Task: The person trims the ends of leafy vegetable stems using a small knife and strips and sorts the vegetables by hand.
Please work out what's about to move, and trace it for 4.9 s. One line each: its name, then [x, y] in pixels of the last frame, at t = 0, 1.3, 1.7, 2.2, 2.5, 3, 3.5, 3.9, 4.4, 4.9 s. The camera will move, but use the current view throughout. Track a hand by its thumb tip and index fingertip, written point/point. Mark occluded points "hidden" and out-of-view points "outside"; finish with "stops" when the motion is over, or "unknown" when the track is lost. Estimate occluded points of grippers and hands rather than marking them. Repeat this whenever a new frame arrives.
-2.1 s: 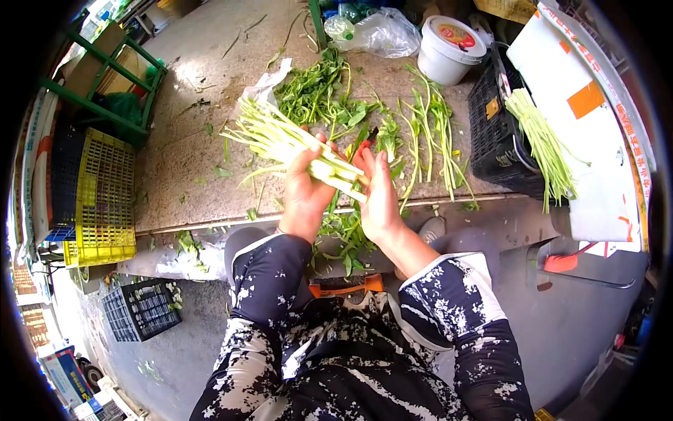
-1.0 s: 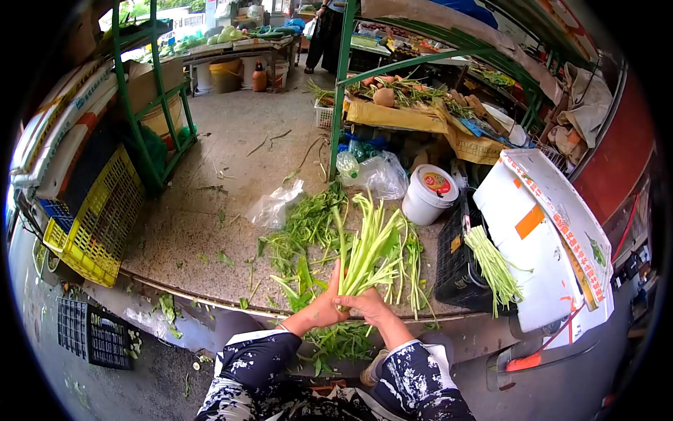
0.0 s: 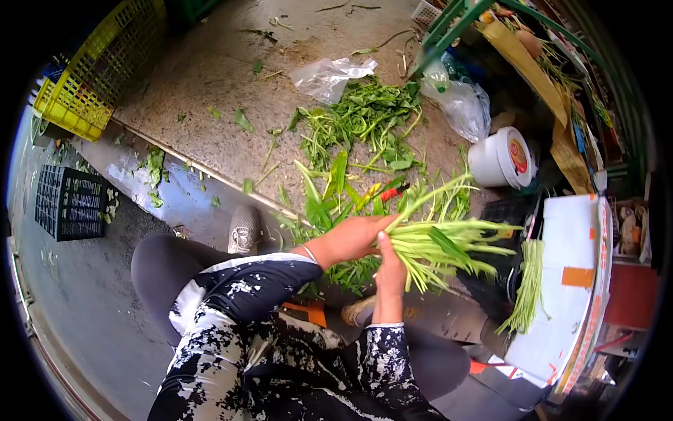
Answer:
bundle of trimmed pale green stems: [436, 240] [332, 220] [327, 181] [175, 142] [190, 127] [259, 117] [328, 150] [323, 152] [326, 148] [351, 164]
single pale green stem: hidden hidden hidden [265, 218] [272, 233] [381, 92] [349, 150] hidden hidden hidden
left hand: [379, 252]/[399, 217] [329, 263]/[336, 244] [329, 222]/[332, 190] [183, 117]/[185, 110] [196, 104]/[202, 99] [289, 131]/[297, 123] [336, 146]/[365, 161] [362, 172]/[365, 162] [360, 156]/[364, 151] [357, 174]/[383, 165]
right hand: [379, 236]/[393, 223] [320, 231]/[328, 215] [385, 210]/[388, 198] [279, 238]/[282, 233] [281, 248]/[284, 247] [341, 196]/[343, 177] [361, 215]/[367, 204] [371, 208]/[373, 206] [377, 227]/[383, 208] [375, 218]/[389, 203]

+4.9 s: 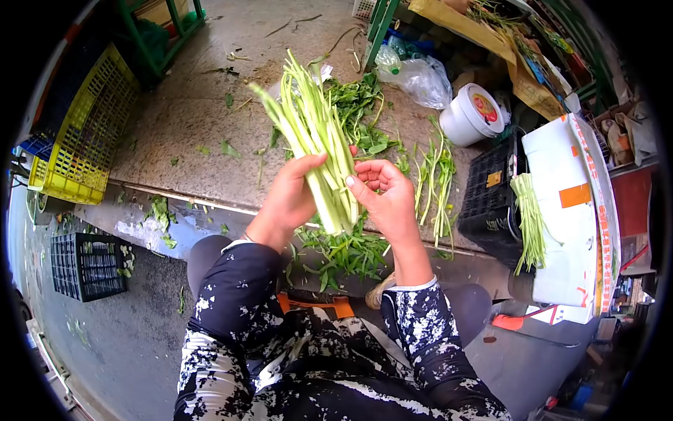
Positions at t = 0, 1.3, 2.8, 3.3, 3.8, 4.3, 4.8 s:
bundle of trimmed pale green stems: [318, 147] [286, 156] [276, 149] [279, 154] [277, 156] [279, 150] [262, 135]
small red-handled knife: [379, 174] [379, 174] [321, 207] [332, 182] [329, 232] [337, 207] [325, 243]
left hand: [322, 152]/[344, 142] [313, 152]/[309, 142] [298, 132]/[297, 131] [299, 136]/[300, 135] [299, 145]/[300, 145] [312, 148]/[306, 143] [304, 139]/[296, 133]
right hand: [348, 182]/[358, 170] [377, 198]/[368, 181] [318, 215]/[322, 197] [330, 186]/[327, 176] [329, 230]/[328, 217] [348, 185]/[337, 172] [328, 236]/[319, 235]

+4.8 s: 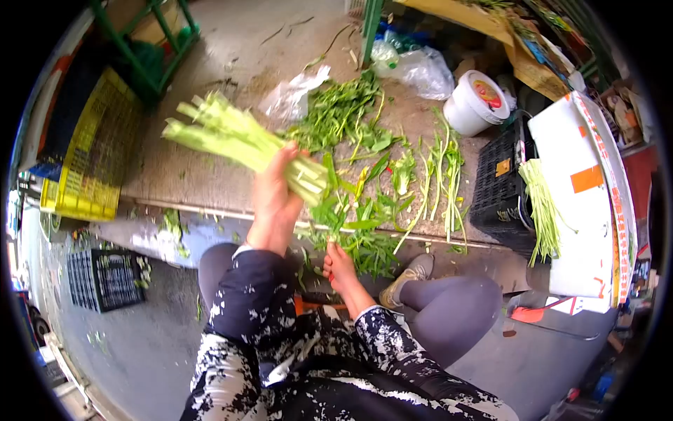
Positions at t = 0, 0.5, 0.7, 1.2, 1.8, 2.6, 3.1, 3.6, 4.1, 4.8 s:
bundle of trimmed pale green stems: [250, 145] [260, 146] [259, 149] [264, 149] [158, 181] [223, 158] [237, 160] stops
small red-handled knife: [331, 244] [336, 194] [348, 195] [340, 215] [331, 223] [415, 209] [450, 203] [446, 201] [439, 197] [460, 182]
bunch of leafy green stems: [442, 181] [442, 181] [442, 181] [442, 181] [442, 181] [442, 181] [442, 181] [450, 182] [424, 173] [442, 177]
left hand: [292, 144]/[285, 139] [309, 158]/[301, 155] [306, 156]/[295, 152] [310, 160]/[295, 153] [177, 170]/[180, 165] [233, 176]/[231, 173] [242, 177]/[216, 164] [380, 216]/[381, 193] [374, 186]/[376, 188] [314, 167]/[313, 175]
right hand: [333, 237]/[326, 237] [323, 194]/[328, 188] [330, 191]/[332, 188] [346, 200]/[335, 193] [324, 227]/[326, 225] [311, 192]/[311, 186] [445, 206]/[457, 203] [455, 192]/[454, 195] [419, 205]/[416, 202] [438, 190]/[435, 189]

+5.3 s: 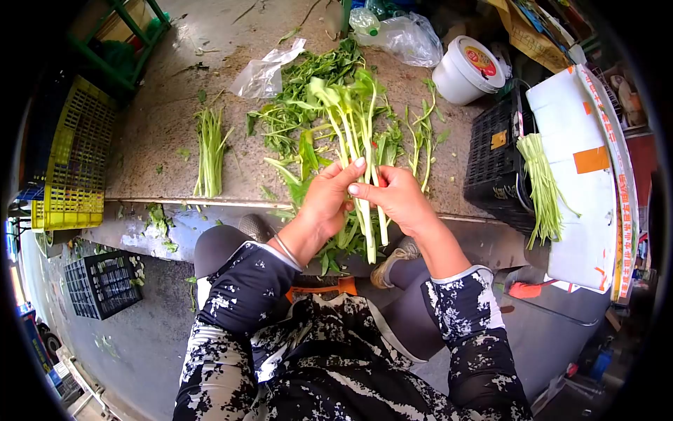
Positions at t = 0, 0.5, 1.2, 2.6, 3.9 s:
small red-handled knife: [442, 153] [435, 144] hidden [397, 169] [414, 181]
bunch of leafy green stems: [355, 158] [321, 166] [294, 154] [326, 148] [328, 161]
left hand: [358, 160]/[361, 165] [327, 162]/[328, 169] [305, 141]/[300, 134] [347, 175]/[340, 160] [334, 200]/[338, 189]
right hand: [354, 188]/[360, 188] [413, 145]/[405, 149] [370, 167]/[362, 166] [394, 151]/[382, 154] [415, 151]/[401, 147]

